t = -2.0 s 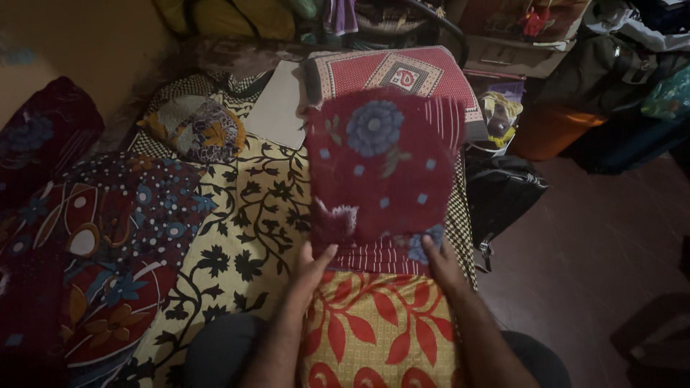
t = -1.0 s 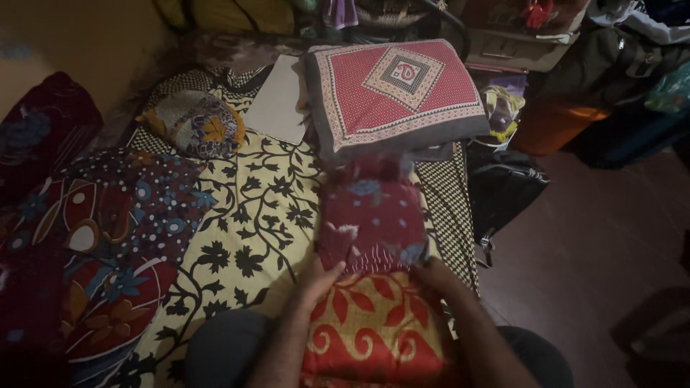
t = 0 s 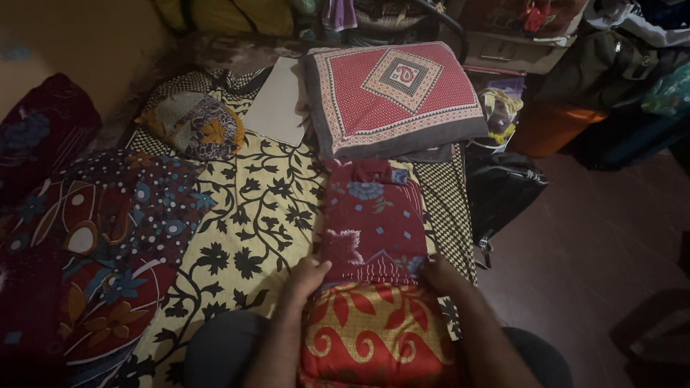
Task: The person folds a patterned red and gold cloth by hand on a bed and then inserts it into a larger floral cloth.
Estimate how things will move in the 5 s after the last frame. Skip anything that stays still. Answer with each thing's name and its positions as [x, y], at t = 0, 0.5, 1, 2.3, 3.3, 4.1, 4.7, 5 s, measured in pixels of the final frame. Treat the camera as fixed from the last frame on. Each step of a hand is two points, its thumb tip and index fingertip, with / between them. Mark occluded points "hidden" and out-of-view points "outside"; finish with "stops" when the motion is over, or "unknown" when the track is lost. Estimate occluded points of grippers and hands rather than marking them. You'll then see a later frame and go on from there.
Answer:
red and gold patterned folded cloth: [375, 327] [372, 325] [376, 314] [376, 319] [372, 324] [376, 316] [357, 307] [379, 302]
maroon cloth cover with blue flowers: [372, 223] [371, 222] [380, 148] [374, 219] [367, 228] [375, 220] [372, 213] [374, 214]
left hand: [328, 263]/[326, 276] [337, 248]/[335, 244] [334, 238]/[327, 235] [346, 275]/[337, 249] [343, 251]/[326, 234] [350, 259]/[331, 244] [334, 240]/[340, 239] [331, 238]/[333, 233]
right hand: [418, 264]/[417, 267] [412, 259]/[420, 260] [422, 234]/[428, 227] [408, 269]/[411, 281] [406, 249]/[418, 228] [407, 252]/[417, 261] [405, 243]/[412, 247] [425, 235]/[422, 241]

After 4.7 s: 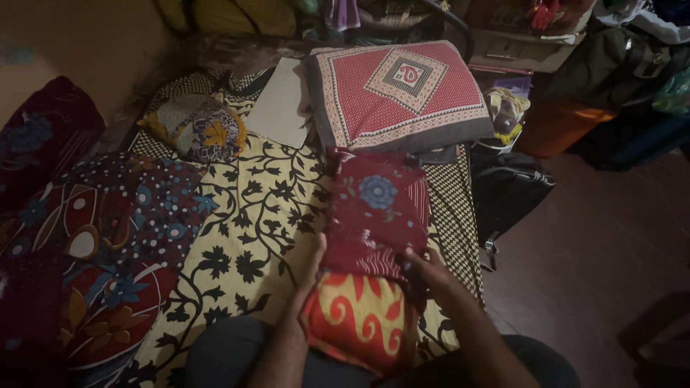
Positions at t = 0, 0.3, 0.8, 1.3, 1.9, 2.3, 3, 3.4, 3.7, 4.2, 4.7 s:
red and gold patterned folded cloth: [361, 313] [384, 308] [373, 333] [373, 335] [374, 338] [375, 343] [371, 347] [374, 346] [371, 350] [369, 350] [371, 328]
maroon cloth cover with blue flowers: [376, 216] [378, 217] [374, 233] [378, 242] [375, 242] [382, 242] [369, 251] [372, 250] [369, 249] [364, 254] [366, 217]
left hand: [338, 244]/[344, 243] [334, 242]/[337, 236] [333, 254]/[331, 256] [337, 259]/[336, 274] [329, 254]/[328, 256] [357, 268]/[354, 269] [320, 246]/[316, 245] [321, 251]/[321, 257] [333, 270]/[329, 273] [325, 250]/[311, 240] [337, 244]/[322, 226]
right hand: [411, 247]/[418, 251] [431, 238]/[428, 244] [407, 260]/[405, 273] [438, 269]/[451, 261] [422, 265]/[420, 268] [418, 273]/[419, 277] [419, 302]/[418, 295] [414, 265]/[416, 264] [417, 264]/[417, 269] [409, 269]/[411, 284] [409, 253]/[419, 219]

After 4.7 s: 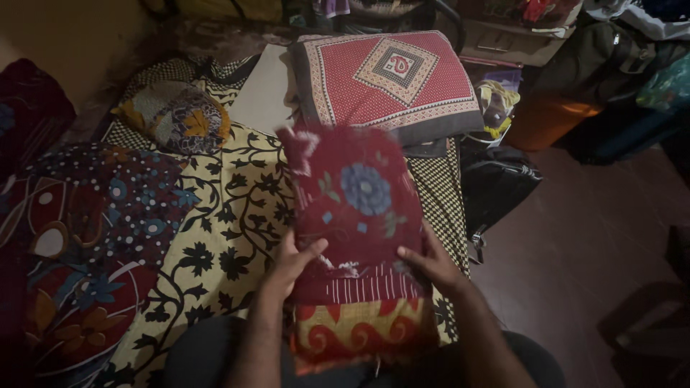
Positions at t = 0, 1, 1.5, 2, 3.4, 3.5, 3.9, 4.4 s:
red and gold patterned folded cloth: [361, 328] [368, 316] [362, 336] [360, 322] [283, 267] [282, 264] [287, 268] [275, 256]
maroon cloth cover with blue flowers: [356, 213] [377, 218] [375, 234] [375, 225] [369, 227] [368, 222] stops
left hand: [326, 242]/[311, 223] [341, 281]/[338, 273] [341, 324]/[334, 303] [346, 297]/[326, 249] [320, 252]/[297, 234] [314, 249]/[295, 235] [284, 231]/[283, 234] [272, 227]/[262, 226]
right hand: [400, 251]/[411, 215] [381, 299]/[385, 267] [382, 317]/[377, 306] [398, 261]/[405, 266] [399, 245]/[403, 235] [413, 228]/[419, 221] [435, 208]/[448, 190] [446, 203]/[455, 205]

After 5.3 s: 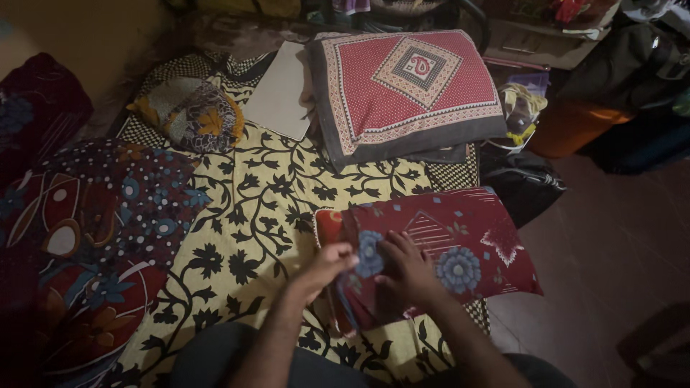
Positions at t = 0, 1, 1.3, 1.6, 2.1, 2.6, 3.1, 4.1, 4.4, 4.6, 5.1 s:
red and gold patterned folded cloth: [331, 242] [328, 295] [328, 298] [323, 299] hidden hidden hidden hidden hidden hidden hidden
maroon cloth cover with blue flowers: [434, 253] [422, 254] [419, 255] [415, 252] [414, 258] [412, 258] [416, 249] [373, 206] [376, 207] [381, 211] [394, 228]
left hand: [356, 258]/[356, 254] [326, 219]/[305, 213] [320, 215]/[299, 205] [313, 216]/[292, 198] [316, 256]/[292, 232] [340, 275]/[299, 238] [339, 245]/[326, 231] [307, 248]/[287, 239] [305, 240]/[279, 236] [307, 238]/[301, 243] [329, 245]/[316, 237]
right hand: [377, 282]/[381, 238] [377, 278]/[376, 248] [378, 276]/[376, 246] [378, 278]/[376, 245] [392, 289]/[387, 256] [386, 336]/[372, 272] [398, 288]/[404, 244] [383, 265]/[386, 241] [398, 257]/[407, 238] [409, 251]/[421, 234] [442, 240]/[435, 242]

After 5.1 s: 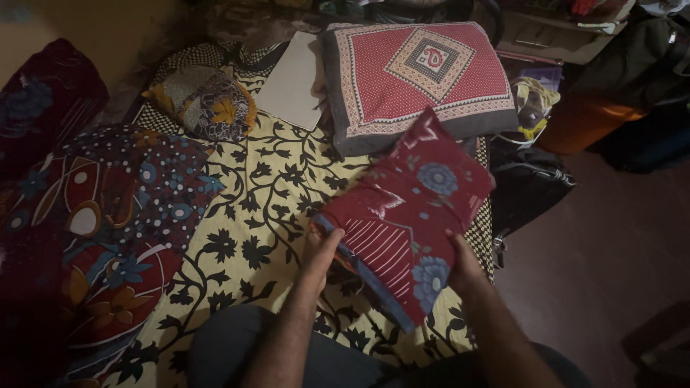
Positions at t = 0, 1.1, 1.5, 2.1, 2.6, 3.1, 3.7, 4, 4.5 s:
maroon cloth cover with blue flowers: [405, 218] [415, 198] [418, 199] [406, 207] [409, 205] [423, 229] [434, 245] stops
left hand: [342, 232]/[329, 224] [346, 239]/[323, 218] [337, 227]/[334, 234] [320, 229]/[308, 218] [345, 244]/[328, 233] [341, 254]/[330, 234] [332, 232]/[328, 236] [343, 227]/[336, 229] [358, 238]/[354, 230]
right hand: [453, 231]/[445, 233] [415, 250]/[425, 234] [433, 247]/[449, 234] [442, 229]/[430, 238] [447, 230]/[432, 236] [447, 255]/[445, 261] [373, 283]/[369, 246] [359, 273]/[353, 242] [359, 277]/[352, 248]

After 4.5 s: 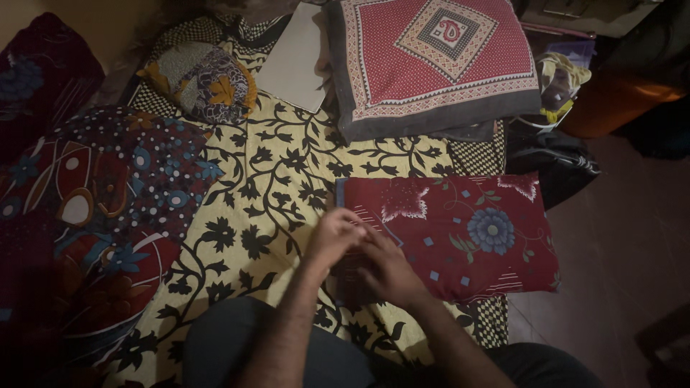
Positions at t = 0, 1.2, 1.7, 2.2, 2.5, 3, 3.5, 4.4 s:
left hand: [361, 233]/[358, 224] [333, 223]/[333, 236] [358, 243]/[358, 252] [358, 244]/[362, 233] [369, 253]/[376, 248] [349, 237]/[355, 235] [330, 233]/[337, 229] [346, 240]/[350, 237]
right hand: [362, 275]/[356, 244] [394, 253]/[396, 227] [383, 250]/[377, 230] [386, 248]/[387, 241] [382, 249]/[387, 236] [357, 273]/[367, 225] [352, 279]/[343, 256] [355, 275]/[351, 262]

